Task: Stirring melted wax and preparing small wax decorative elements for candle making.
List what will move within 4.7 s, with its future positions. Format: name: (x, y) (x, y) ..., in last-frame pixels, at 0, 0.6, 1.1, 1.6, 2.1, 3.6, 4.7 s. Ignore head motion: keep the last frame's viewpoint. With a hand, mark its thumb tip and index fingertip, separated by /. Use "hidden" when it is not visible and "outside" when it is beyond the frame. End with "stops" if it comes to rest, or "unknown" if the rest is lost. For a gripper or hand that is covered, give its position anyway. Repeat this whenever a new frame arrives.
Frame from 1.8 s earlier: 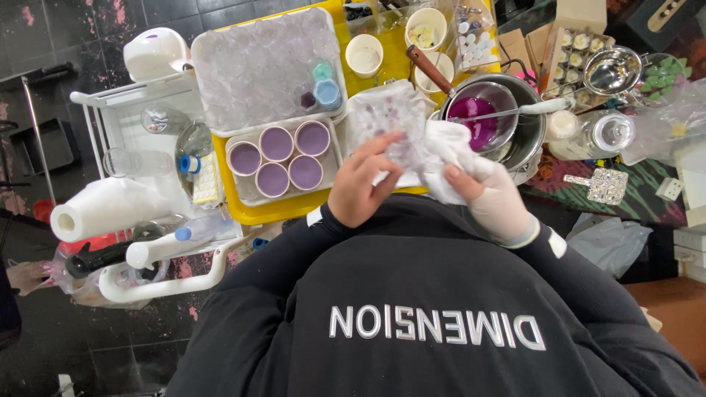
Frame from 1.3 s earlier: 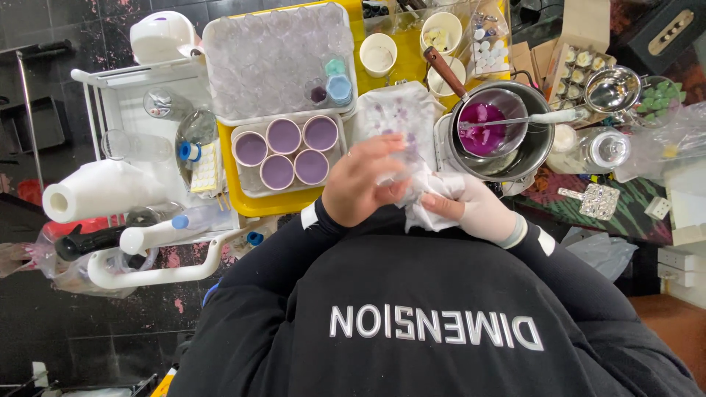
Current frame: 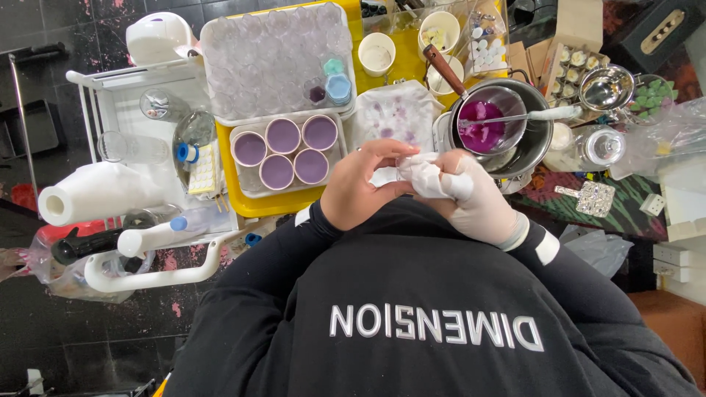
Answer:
white paper towel: (430, 179) (517, 161) (524, 159) (514, 166) (507, 167) (434, 165) (411, 172)
small clear plastic mold: (407, 169) (388, 134) (392, 104) hidden hidden hidden hidden
small clear plastic mold: hidden hidden hidden hidden (394, 122) (420, 167) (387, 167)
left hand: (414, 191)/(407, 148) (386, 146)/(394, 129) (385, 127)/(386, 129) (377, 135)/(384, 132) (396, 141)/(393, 139) (416, 166)/(420, 154) (391, 183)/(380, 159)
right hand: (429, 198)/(414, 177) (503, 175)/(507, 151) (513, 171)/(513, 146) (505, 179)/(505, 155) (497, 180)/(498, 155) (424, 185)/(411, 168) (397, 183)/(406, 163)

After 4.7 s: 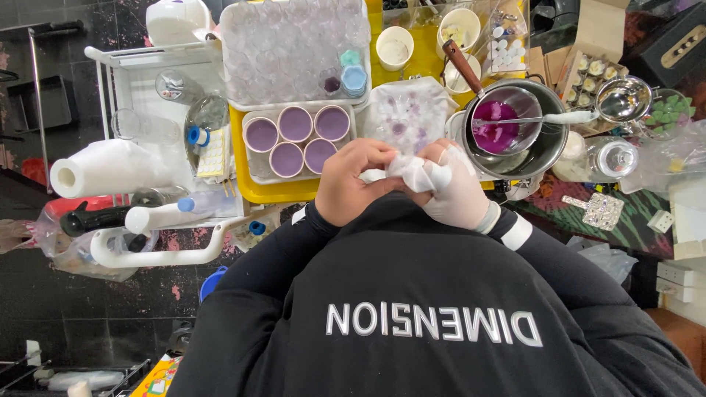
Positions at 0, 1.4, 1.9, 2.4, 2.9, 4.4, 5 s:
white paper towel: (421, 174) (536, 178) (523, 189) (516, 186) (471, 155) (426, 153) (456, 143)
small clear plastic mold: (397, 168) (424, 135) (419, 124) hidden hidden hidden hidden
small clear plastic mold: hidden hidden hidden (418, 159) (435, 156) (407, 150) (423, 138)
left hand: (400, 183)/(391, 159) (427, 151)/(423, 125) (422, 149)/(421, 120) (418, 175)/(423, 153) (430, 174)/(429, 138) (409, 171)/(399, 110) (427, 159)/(410, 109)
right hand: (407, 184)/(417, 165) (547, 181)/(520, 181) (528, 186)/(502, 179) (523, 182)/(498, 175) (464, 164)/(461, 136) (425, 170)/(429, 158) (432, 167)/(439, 131)

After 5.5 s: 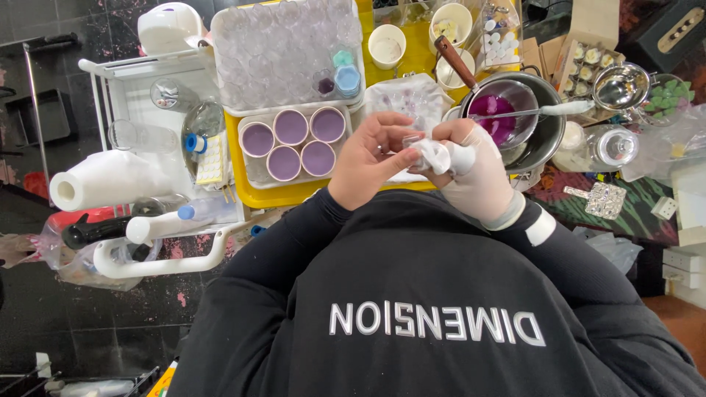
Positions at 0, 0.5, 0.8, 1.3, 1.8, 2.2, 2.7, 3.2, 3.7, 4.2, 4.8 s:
white paper towel: (439, 157) (521, 151) (528, 177) (527, 184) (518, 181) (508, 176) (438, 173) (445, 174) (441, 174) (443, 179) (436, 157)
small clear plastic mold: (415, 148) (406, 162) (412, 134) (416, 120) hidden hidden hidden hidden hidden hidden hidden
small clear plastic mold: hidden hidden hidden hidden hidden (401, 161) (417, 165) (421, 162) (414, 164) (404, 181) (410, 160)
left hand: (412, 154)/(408, 125) (410, 176)/(405, 164) (413, 157)/(413, 150) (410, 143)/(413, 145) (391, 174)/(407, 169) (399, 177)/(399, 173) (411, 190)/(412, 126) (416, 175)/(420, 148) (414, 178)/(416, 152) (403, 190)/(407, 170) (409, 171)/(417, 166)
right hand: (418, 168)/(433, 145) (478, 170)/(492, 147) (493, 192)/(510, 168) (496, 196)/(513, 175) (491, 192)/(498, 173) (480, 190)/(488, 171) (424, 191)/(433, 168) (433, 174)/(437, 164) (425, 187)/(434, 170) (434, 186)/(437, 170) (442, 167)/(413, 141)

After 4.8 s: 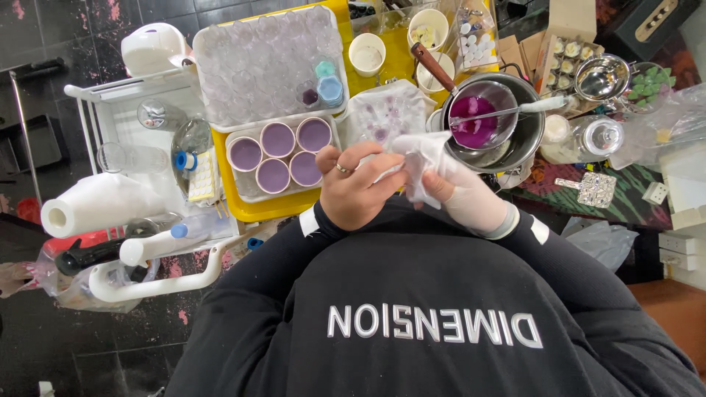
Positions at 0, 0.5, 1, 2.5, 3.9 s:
white paper towel: (422, 163) (508, 141) (517, 147) (432, 151) (435, 175)
small clear plastic mold: (397, 168) (391, 161) (385, 145) hidden hidden
left hand: (397, 179)/(404, 173) (396, 170)/(390, 168) (387, 156)/(390, 155) (424, 179)/(420, 170) (411, 179)/(396, 141)
right hand: (428, 173)/(400, 149) (506, 148)/(484, 128) (523, 152)/(505, 129) (458, 149)/(410, 134) (423, 180)/(428, 165)

